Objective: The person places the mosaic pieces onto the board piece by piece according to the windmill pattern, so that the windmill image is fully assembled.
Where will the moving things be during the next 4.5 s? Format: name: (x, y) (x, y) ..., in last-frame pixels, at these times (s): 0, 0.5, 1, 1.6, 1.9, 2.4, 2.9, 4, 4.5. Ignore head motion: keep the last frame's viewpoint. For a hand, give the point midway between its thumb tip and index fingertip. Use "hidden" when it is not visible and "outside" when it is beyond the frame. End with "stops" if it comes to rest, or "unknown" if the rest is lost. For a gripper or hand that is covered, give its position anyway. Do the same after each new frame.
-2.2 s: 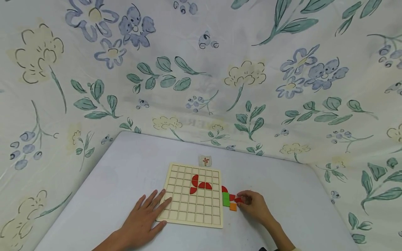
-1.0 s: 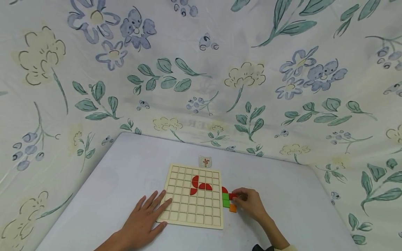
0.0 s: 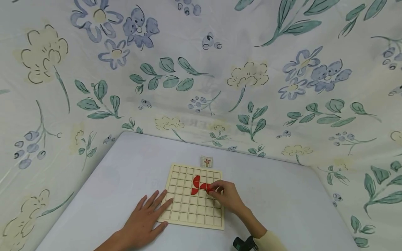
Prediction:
red quarter-circle tile: (209, 189) (197, 185) (188, 189) stops
right hand: (205, 191) (192, 187) (185, 187) (182, 188) (181, 189) (181, 191) (183, 192) (225, 194) (226, 194)

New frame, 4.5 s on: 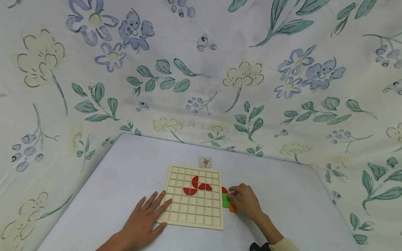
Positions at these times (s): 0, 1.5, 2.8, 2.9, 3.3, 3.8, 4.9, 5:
red quarter-circle tile: (224, 190) (221, 189) (201, 192) stops
right hand: (225, 194) (216, 189) (195, 192) (195, 192) (200, 191) (216, 194) (228, 199) (229, 199)

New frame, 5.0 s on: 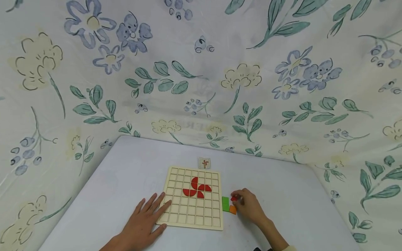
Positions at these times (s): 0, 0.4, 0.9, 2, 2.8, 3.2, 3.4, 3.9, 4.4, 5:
red quarter-circle tile: (234, 199) (232, 196) (232, 195) (205, 199) (200, 203) stops
right hand: (228, 200) (227, 197) (225, 196) (202, 199) (195, 204) (197, 205) (197, 204) (198, 203) (205, 204) (213, 206)

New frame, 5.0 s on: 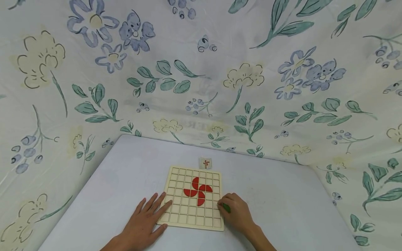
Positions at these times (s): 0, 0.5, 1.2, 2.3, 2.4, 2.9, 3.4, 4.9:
green square tile: (227, 208) (227, 208) (227, 208) (227, 212) (227, 215) (229, 219) (221, 212) (194, 206)
right hand: (214, 206) (222, 209) (227, 211) (221, 215) (220, 218) (221, 218) (213, 212) (187, 208)

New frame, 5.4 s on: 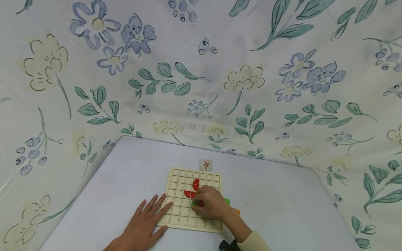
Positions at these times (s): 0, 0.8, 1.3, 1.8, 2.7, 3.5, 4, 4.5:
orange square tile: (237, 213) (237, 213) (237, 213) (237, 213) (237, 212) (233, 211) (217, 208) (204, 206)
right hand: (188, 207) (188, 206) (196, 208) (208, 210) (230, 216) (229, 215) (214, 213) (200, 211)

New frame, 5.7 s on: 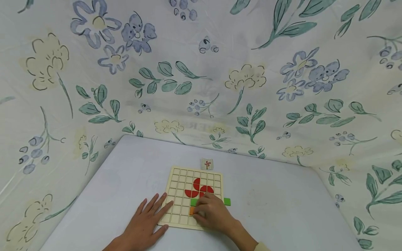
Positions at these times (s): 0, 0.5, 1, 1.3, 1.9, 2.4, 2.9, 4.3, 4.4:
green square tile: (227, 202) (227, 202) (227, 202) (227, 202) (227, 203) (228, 203) (228, 204) (214, 212) (210, 214)
right hand: (189, 215) (192, 215) (201, 214) (208, 211) (218, 206) (221, 205) (223, 207) (208, 215) (206, 216)

